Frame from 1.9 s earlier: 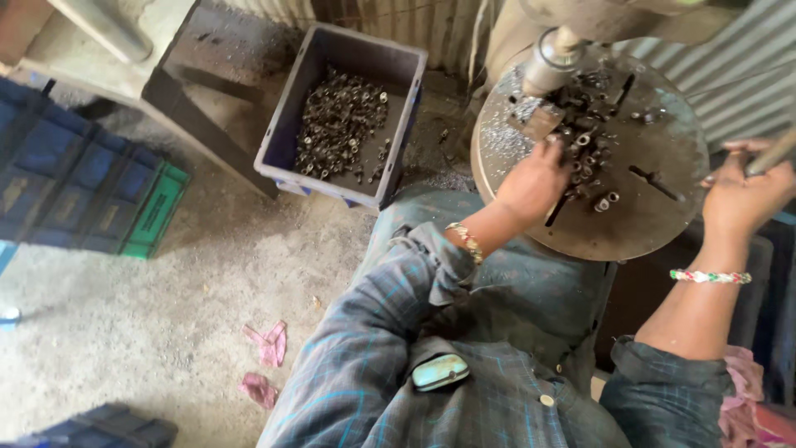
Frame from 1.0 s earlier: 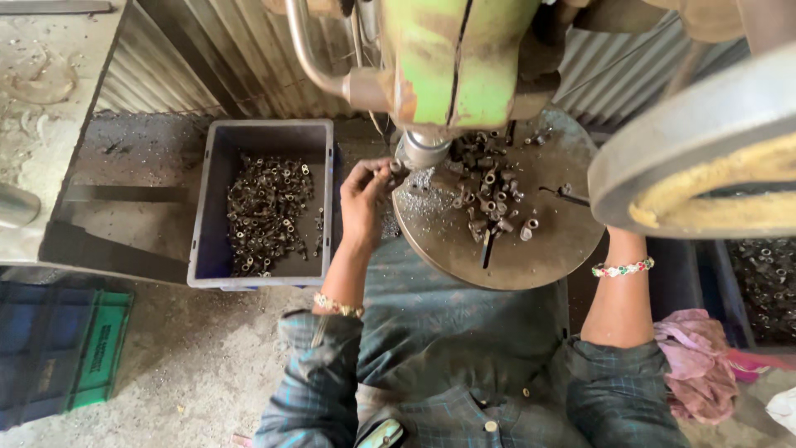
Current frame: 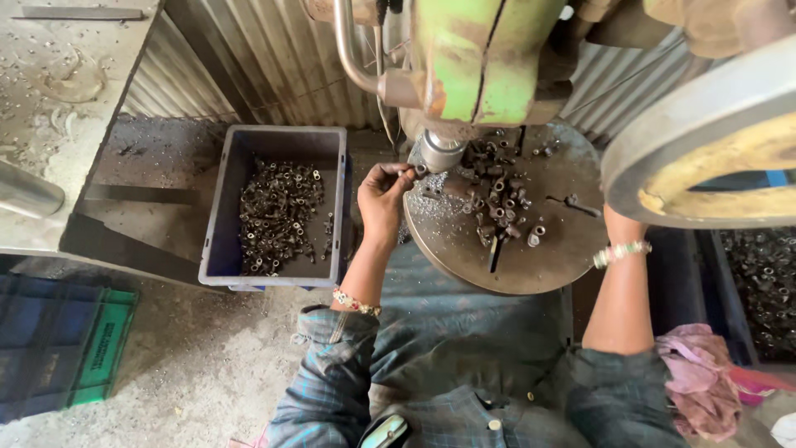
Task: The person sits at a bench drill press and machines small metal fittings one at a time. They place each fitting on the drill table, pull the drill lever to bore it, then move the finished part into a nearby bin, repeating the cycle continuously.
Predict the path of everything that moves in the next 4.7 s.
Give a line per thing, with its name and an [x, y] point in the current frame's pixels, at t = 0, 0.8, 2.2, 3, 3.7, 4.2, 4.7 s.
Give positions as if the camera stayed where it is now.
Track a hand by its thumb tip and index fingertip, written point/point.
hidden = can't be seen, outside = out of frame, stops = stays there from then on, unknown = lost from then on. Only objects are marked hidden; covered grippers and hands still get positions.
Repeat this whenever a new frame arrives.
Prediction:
drill press feed lever: hidden hidden [630, 157] [652, 153] [690, 104] [673, 58] [652, 166]
small metal fittings: hidden hidden [490, 216] [408, 166] [429, 166] [428, 162] [418, 164]
left hand: [411, 174]/[408, 169] [409, 153]/[407, 166] [493, 239]/[493, 220] [405, 168]/[405, 161] [420, 161]/[427, 157] [420, 157]/[423, 153] [407, 146]/[404, 168]
right hand: [613, 163]/[620, 150] [612, 166]/[624, 150] [606, 149]/[623, 140] [617, 147]/[636, 151] [633, 123]/[647, 118] [630, 56]/[637, 47] [630, 158]/[633, 152]

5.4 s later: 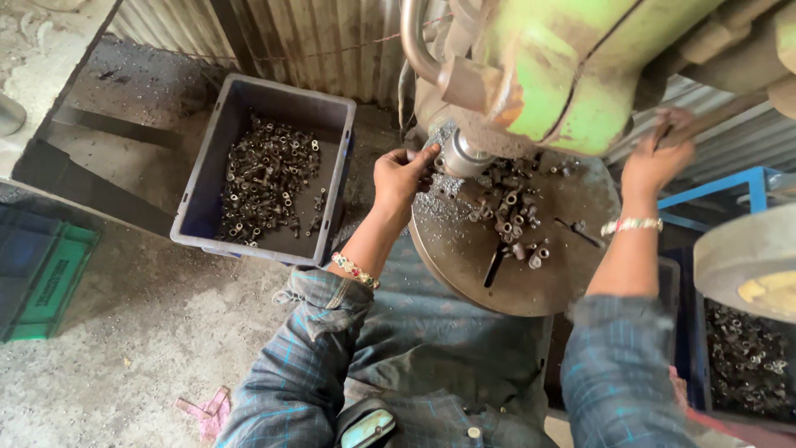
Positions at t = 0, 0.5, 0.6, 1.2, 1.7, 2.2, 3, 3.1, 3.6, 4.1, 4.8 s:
drill press feed lever: [703, 123] [636, 182] [640, 219] [659, 186] [656, 199] [708, 169] [713, 134] [712, 138] [709, 154] [706, 170] [697, 126]
small metal fittings: [434, 165] [413, 154] [354, 141] hidden hidden hidden hidden hidden hidden hidden hidden
small metal fittings: hidden hidden hidden [540, 221] [404, 186] [437, 163] [423, 157] [416, 161] [436, 172] [429, 169] [424, 157]
left hand: [434, 148]/[425, 165] [398, 131]/[394, 152] [333, 133]/[350, 149] [547, 244]/[544, 239] [417, 191]/[411, 182] [429, 161]/[433, 154] [412, 153]/[410, 153] [407, 150]/[402, 157] [430, 156]/[429, 167] [429, 148]/[424, 159] [416, 143]/[409, 157]
right hand: [665, 106]/[665, 101] [633, 169]/[636, 160] [625, 201]/[633, 190] [624, 178]/[652, 171] [629, 182]/[649, 186] [634, 186]/[656, 194] [651, 153]/[645, 152] [645, 189]/[642, 186] [640, 204]/[639, 199] [646, 191]/[648, 186] [641, 141]/[639, 130]

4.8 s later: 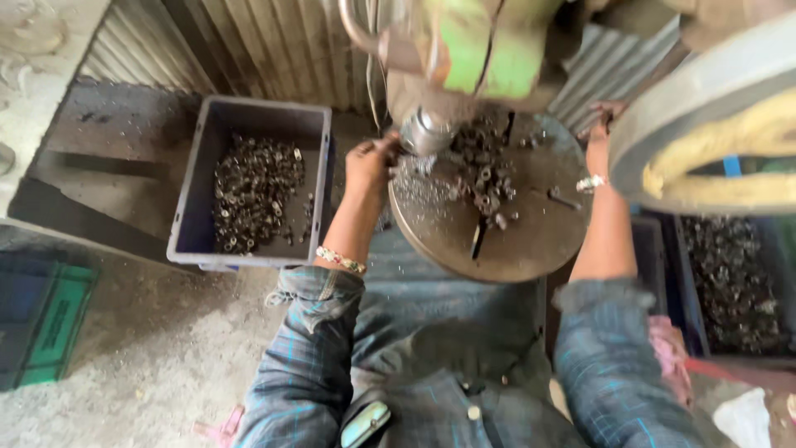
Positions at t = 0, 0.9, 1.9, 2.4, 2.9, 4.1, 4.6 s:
drill press feed lever: [647, 85] [634, 146] hidden hidden hidden [648, 52] hidden
small metal fittings: hidden [480, 200] [423, 132] [413, 116] [401, 125] [408, 145] [359, 214]
left hand: [391, 136]/[387, 150] [475, 211]/[467, 193] [418, 120]/[423, 120] [416, 96]/[421, 100] [404, 112]/[393, 133] [413, 124]/[410, 137] [338, 186]/[344, 186]
right hand: [600, 105]/[596, 96] [601, 148]/[614, 141] unknown

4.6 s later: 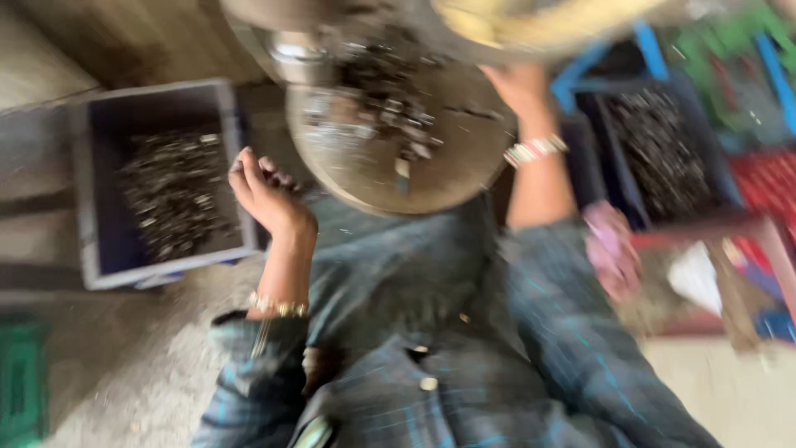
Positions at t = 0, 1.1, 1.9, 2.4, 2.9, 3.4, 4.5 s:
drill press feed lever: hidden [490, 21] outside outside outside hidden outside
small metal fittings: hidden hidden hidden [447, 85] [278, 113] [307, 103] [319, 104]
left hand: [246, 154]/[255, 153] [425, 27]/outside [426, 51]/[419, 21] [459, 99]/[450, 74] [277, 120]/[272, 109] [288, 105]/[294, 99] [310, 101]/[317, 96]
right hand: [465, 57]/[491, 27] [463, 22]/[478, 17] [462, 16]/[485, 1] [471, 8]/[487, 2] [508, 6]/outside [498, 19]/[524, 1] [511, 7]/[521, 8]

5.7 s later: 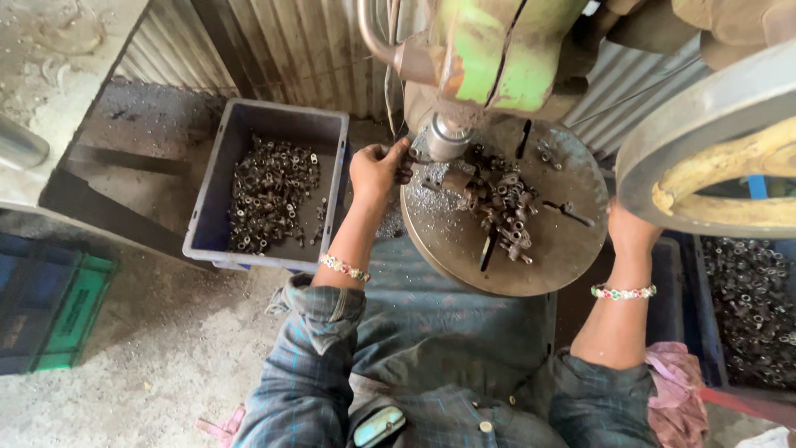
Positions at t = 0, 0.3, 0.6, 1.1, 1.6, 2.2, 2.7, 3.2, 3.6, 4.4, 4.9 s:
drill press feed lever: [702, 116] [702, 115] [675, 107] [676, 119] [651, 176] [658, 169] [685, 137] [718, 97] [677, 94] [695, 107] [707, 115]
small metal fittings: hidden hidden hidden hidden hidden [445, 193] [417, 157] [425, 159] [423, 161] [415, 156] [417, 163]
left hand: [406, 140]/[404, 157] [417, 145]/[414, 159] [422, 152]/[415, 166] [399, 141]/[403, 147] [467, 222]/[465, 201] [455, 198]/[439, 188] [410, 161]/[407, 148] [416, 154]/[420, 150] [417, 157]/[423, 155] [406, 140]/[405, 156] [411, 149]/[406, 163]
right hand: [636, 186]/[635, 179] [632, 173]/[629, 166] [644, 103]/[639, 98] [640, 127]/[637, 121] [639, 163]/[630, 171] [641, 161]/[629, 164] [635, 175]/[630, 170] [639, 177]/[629, 176] [657, 76]/[659, 66] [627, 179]/[628, 169] [631, 181]/[624, 179]

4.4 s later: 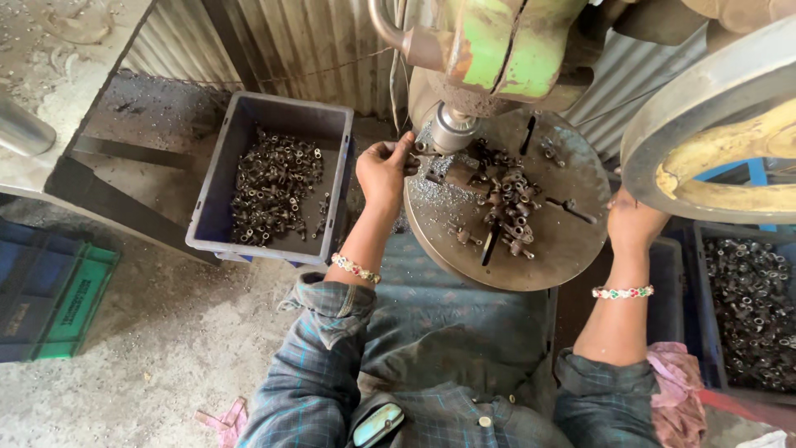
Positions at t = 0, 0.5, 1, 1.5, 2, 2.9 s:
drill press feed lever: [699, 107] [710, 115] [679, 90] [664, 171] [655, 176] [662, 180]
small metal fittings: [419, 151] [421, 158] [425, 170] [355, 143] hidden hidden
small metal fittings: [464, 236] [464, 236] [464, 236] [464, 236] [463, 219] [427, 150]
left hand: [411, 134]/[409, 150] [415, 144]/[410, 158] [427, 146]/[421, 160] [352, 145]/[364, 151] [466, 232]/[474, 222] [423, 147]/[433, 143]
right hand: [629, 178]/[630, 168] [633, 180]/[627, 178] [663, 71]/[668, 61] [636, 167]/[629, 165] [637, 168]/[629, 170] [637, 174]/[632, 175]

